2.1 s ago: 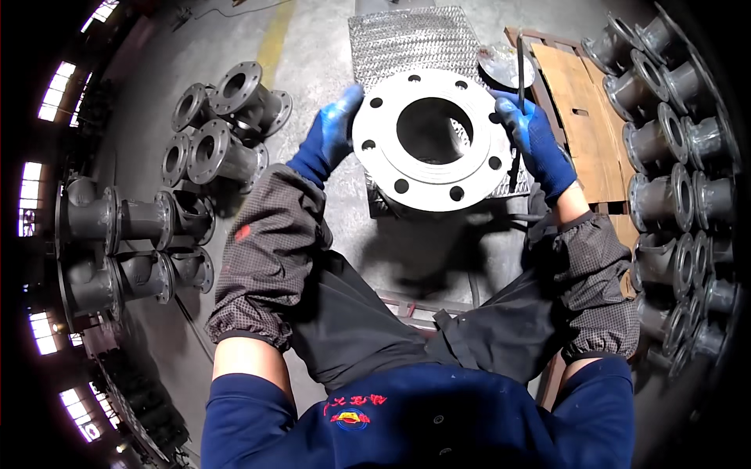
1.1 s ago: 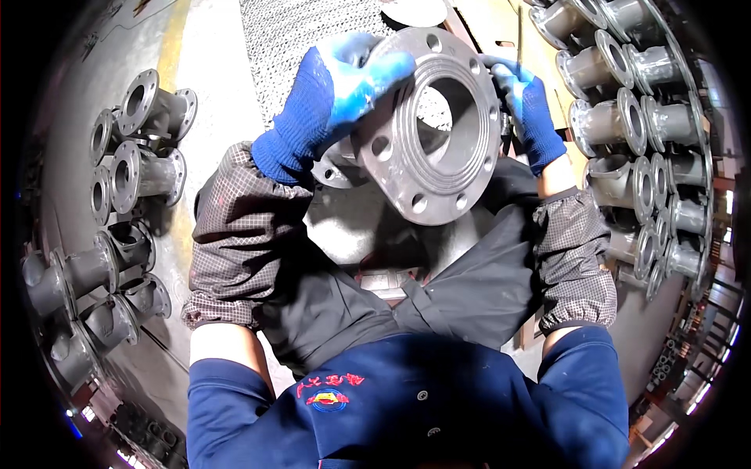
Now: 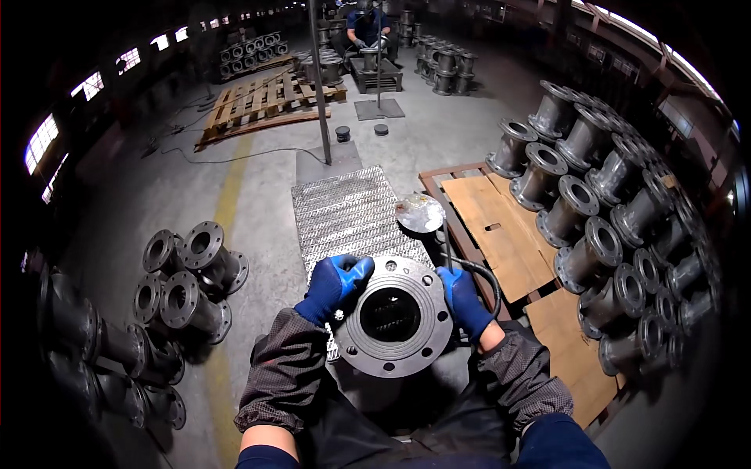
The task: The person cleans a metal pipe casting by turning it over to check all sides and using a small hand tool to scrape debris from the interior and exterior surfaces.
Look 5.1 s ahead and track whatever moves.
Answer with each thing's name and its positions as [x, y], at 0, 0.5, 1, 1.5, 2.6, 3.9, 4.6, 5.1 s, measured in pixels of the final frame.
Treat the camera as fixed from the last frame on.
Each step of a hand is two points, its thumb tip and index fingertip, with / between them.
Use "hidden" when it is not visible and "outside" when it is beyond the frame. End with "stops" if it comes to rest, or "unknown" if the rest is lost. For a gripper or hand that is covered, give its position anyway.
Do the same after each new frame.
grey flanged metal pipe casting: [391, 319] [358, 304] [360, 294] [355, 299] [346, 315] [360, 303] [361, 299] [356, 308]
thin flat metal scraper: [451, 272] [391, 249] [468, 230] [434, 303] [422, 328] [483, 260] [320, 322] [327, 355]
pneumatic die grinder with black hose: [440, 238] [440, 238] [440, 238] [440, 238] [440, 238] [479, 265] [325, 306] [310, 327]
left hand: [369, 263]/[363, 269] [359, 310]/[336, 278] [332, 320]/[310, 282] [319, 325]/[299, 292] [302, 317]/[285, 288] [315, 308]/[303, 270] [315, 285]/[317, 269] [311, 290]/[315, 264]
right hand: [439, 269]/[430, 277] [386, 265]/[384, 271] [452, 235]/[434, 242] [422, 295]/[415, 298] [408, 326]/[400, 327] [479, 264]/[483, 268] [329, 338]/[347, 333] [317, 321]/[308, 353]

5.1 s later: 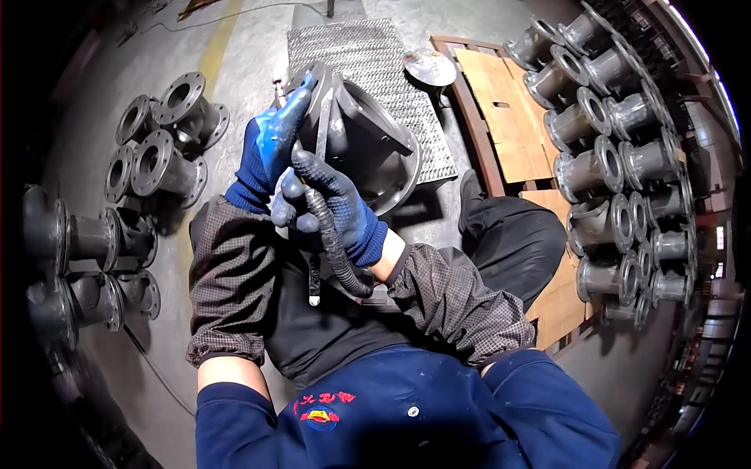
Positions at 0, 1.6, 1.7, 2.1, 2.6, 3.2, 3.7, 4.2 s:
grey flanged metal pipe casting: [358, 141] hidden [365, 184] [357, 137] [357, 138] [348, 139] stops
thin flat metal scraper: [318, 193] hidden hidden [453, 126] [425, 146] [418, 133] [450, 116] [460, 141]
pneumatic die grinder with black hose: [299, 164] [360, 213] [381, 194] [460, 130] [427, 138] [418, 123] [444, 112] [438, 157]
right hand: [310, 152]/[296, 190] [345, 140]/[313, 158] [388, 109]/[360, 120] [469, 138]/[453, 122] [441, 141]/[437, 135] [433, 127]/[437, 123] [449, 124]/[447, 132] [433, 151]/[428, 152]

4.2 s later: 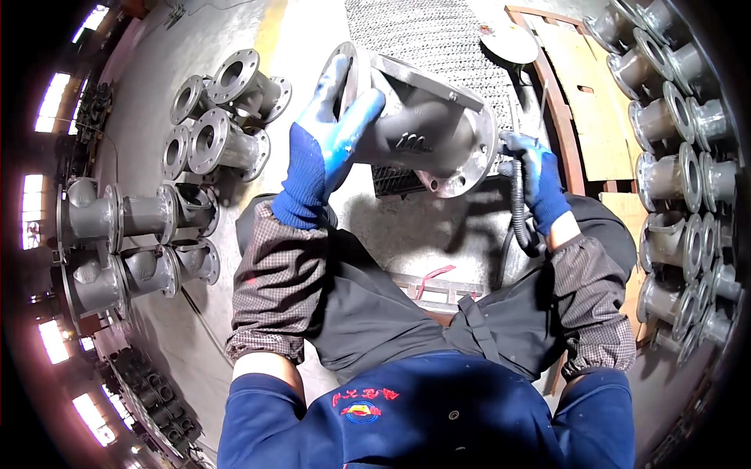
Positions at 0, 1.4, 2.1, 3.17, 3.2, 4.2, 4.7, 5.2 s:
grey flanged metal pipe casting: [413, 123] [396, 137] [381, 149] [413, 130] [415, 131] [496, 123] stops
thin flat metal scraper: [541, 129] [493, 143] [492, 134] [552, 124] [561, 131] [611, 164] [499, 221] [599, 195]
pneumatic die grinder with black hose: [516, 147] [484, 164] [477, 141] [526, 124] [532, 128] [581, 145] [494, 193] [594, 179]
left hand: [379, 105]/[343, 63] [322, 110]/[326, 74] [301, 115]/[303, 79] [452, 120]/[422, 55] [462, 126]/[437, 59] [534, 142]/[536, 137] [512, 184]/[517, 184] [377, 57]/[392, 61]
right hand: [510, 137]/[505, 137] [474, 145]/[470, 141] [476, 114]/[464, 121] [536, 124]/[509, 121] [540, 128]/[510, 125] [597, 165]/[556, 159] [502, 219]/[508, 207] [594, 155]/[591, 164]

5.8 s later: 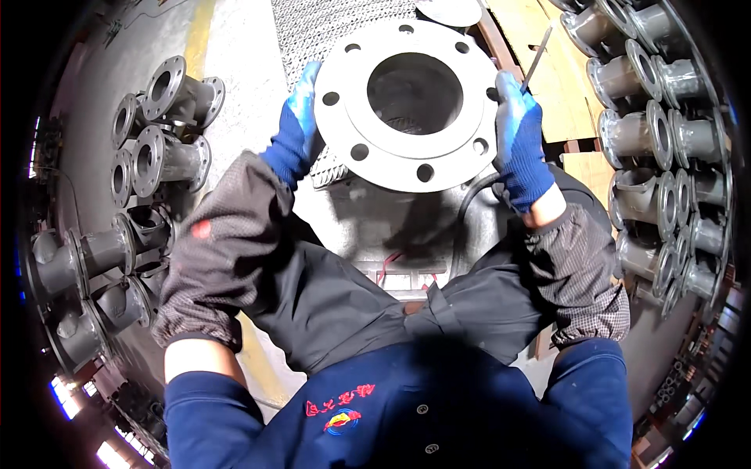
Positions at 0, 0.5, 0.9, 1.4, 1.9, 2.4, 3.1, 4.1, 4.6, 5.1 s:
grey flanged metal pipe casting: [408, 108] [328, 121] [302, 126] [388, 102] [363, 91] [337, 85] [338, 90] [340, 106] [403, 95] [383, 117]
thin flat metal scraper: [526, 82] [471, 68] [507, 38] [479, 51] [535, 29] [480, 56] [502, 36] [461, 13] [522, 65] [503, 108]
pneumatic die grinder with black hose: [518, 104] [453, 51] [453, 51] hidden hidden hidden hidden hidden hidden hidden
left hand: [313, 61]/[342, 66] [246, 73]/[287, 97] [283, 93]/[303, 102] [452, 149]/[396, 69] [389, 27]/[378, 13] [368, 15]/outside [364, 6]/outside [402, 31]/[403, 14] [313, 65]/[334, 64] [321, 128]/[318, 112]
right hand: [495, 92]/[489, 89] [439, 74]/[430, 78] [486, 41]/[468, 38] [458, 56]/[446, 38] [528, 39]/[505, 43] [479, 57]/[477, 50] [473, 37]/[474, 35] [452, 42]/[448, 20] [500, 78]/[495, 59] [481, 129]/[480, 107]

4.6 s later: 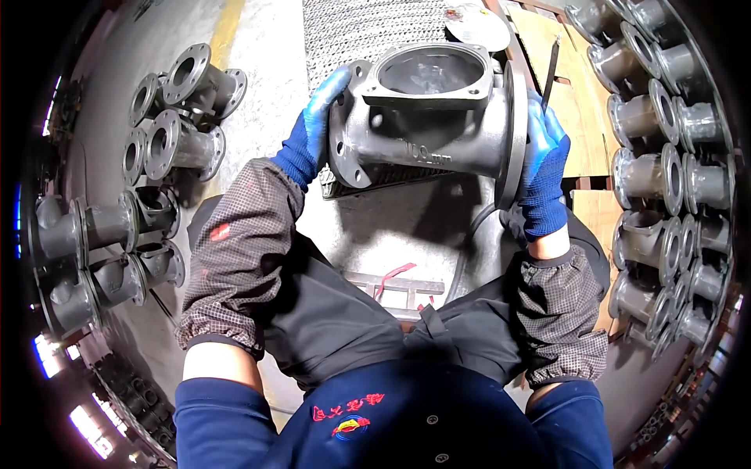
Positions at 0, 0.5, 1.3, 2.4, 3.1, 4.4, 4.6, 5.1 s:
grey flanged metal pipe casting: [425, 123] [406, 146] [361, 141] [345, 122] [346, 110] [352, 146] [349, 152] [341, 151]
thin flat metal scraper: [546, 100] [521, 140] [483, 141] [422, 204] [430, 170] [469, 188] [460, 202] [472, 146]
left hand: [338, 75]/[359, 76] [339, 140]/[338, 122] [301, 122]/[270, 89] [267, 120]/[280, 90] [302, 131]/[261, 60] [301, 151]/[284, 72] [280, 169]/[275, 87] [264, 171]/[256, 93]
right hand: [523, 111]/[520, 90] [498, 159]/[499, 137] [472, 144]/[455, 133] [432, 149]/[419, 157] [437, 141]/[421, 147] [463, 163]/[450, 162] [448, 188]/[438, 190] [454, 157]/[444, 129]

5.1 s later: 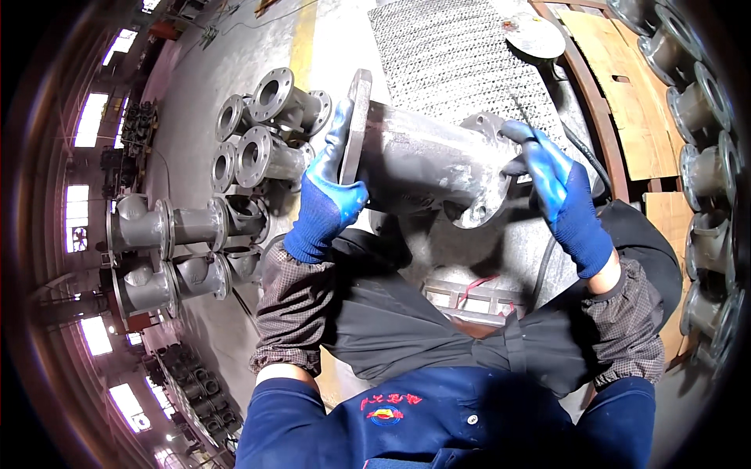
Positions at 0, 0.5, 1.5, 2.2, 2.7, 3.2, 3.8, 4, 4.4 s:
grey flanged metal pipe casting: [425, 156] [414, 159] [411, 165] [411, 166] [410, 167] [411, 163] [409, 164] [428, 164] [428, 152]
thin flat metal scraper: [537, 147] [454, 135] [416, 131] [419, 125] [414, 127] [417, 121] [446, 114] [491, 100] [576, 83]
left hand: [357, 174]/[347, 108] [363, 173]/[356, 110] [368, 177]/[356, 109] [367, 178]/[354, 114] [369, 175]/[354, 110] [364, 181]/[355, 116] [363, 177]/[357, 108] [366, 171]/[352, 107] [377, 142]/[354, 93]
right hand: [523, 157]/[512, 133] [457, 147]/[442, 139] [446, 164]/[416, 127] [465, 155]/[425, 123] [461, 156]/[422, 127] [457, 159]/[421, 125] [465, 132]/[438, 100] [518, 82]/[507, 58] [545, 91]/[529, 76]

